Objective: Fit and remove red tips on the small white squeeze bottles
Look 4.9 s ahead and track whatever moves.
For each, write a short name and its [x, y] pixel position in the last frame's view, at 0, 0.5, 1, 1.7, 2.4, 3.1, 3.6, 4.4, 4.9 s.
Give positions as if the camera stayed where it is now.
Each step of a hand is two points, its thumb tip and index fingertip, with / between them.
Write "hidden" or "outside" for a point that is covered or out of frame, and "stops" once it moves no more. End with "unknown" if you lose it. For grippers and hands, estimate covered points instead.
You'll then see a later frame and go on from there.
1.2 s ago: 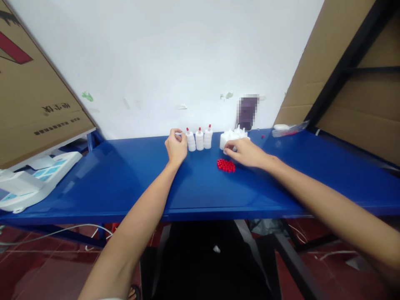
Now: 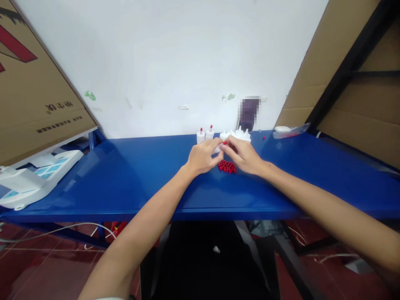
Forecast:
red bottle tip: [225, 143] hidden hidden hidden hidden hidden hidden hidden [215, 150]
left hand: [221, 151]/[222, 145] [218, 154]/[222, 148] [214, 153]/[216, 147] [214, 154]/[216, 148] [214, 154]/[215, 149] [213, 153]/[214, 149] [213, 153]/[214, 149] [215, 155]/[217, 148] [216, 152]/[216, 146]
right hand: [222, 147]/[226, 150] [226, 145]/[232, 152] [233, 158]/[231, 159] [235, 161]/[229, 163] [233, 160]/[230, 164] [234, 159]/[229, 161] [234, 157]/[230, 157] [232, 157]/[224, 155] [234, 142]/[234, 146]

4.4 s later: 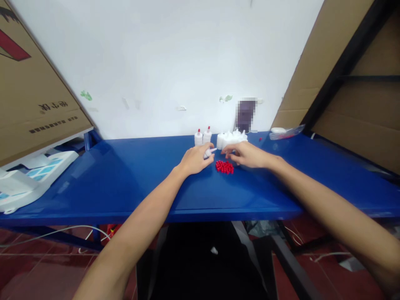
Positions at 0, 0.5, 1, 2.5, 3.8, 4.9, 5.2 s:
red bottle tip: hidden [212, 151] [215, 147] hidden [214, 149] [218, 147] [221, 147]
left hand: [213, 156]/[214, 149] [213, 153]/[214, 148] [215, 153]/[215, 149] [212, 153]/[214, 146] [220, 151]/[215, 143] [219, 154]/[215, 149] [221, 156]/[222, 151]
right hand: [229, 158]/[221, 156] [231, 143]/[231, 147] [230, 147]/[233, 152] [232, 160]/[227, 162] [236, 138]/[236, 142] [227, 142]/[232, 142] [219, 151]/[222, 156]

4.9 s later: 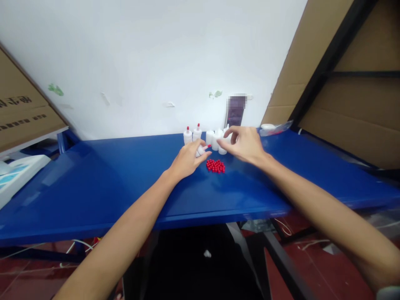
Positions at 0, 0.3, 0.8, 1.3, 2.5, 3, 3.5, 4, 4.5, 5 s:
white nozzle cap: hidden hidden hidden hidden hidden [228, 132] [219, 157] [228, 131] stops
right hand: [217, 140]/[222, 140] [209, 150]/[213, 155] [218, 149]/[220, 151] [222, 157]/[217, 160] [227, 139]/[229, 143] [225, 139]/[226, 139] [223, 158]/[216, 157] [228, 135]/[222, 130] [230, 127]/[227, 126] [224, 137]/[224, 139]

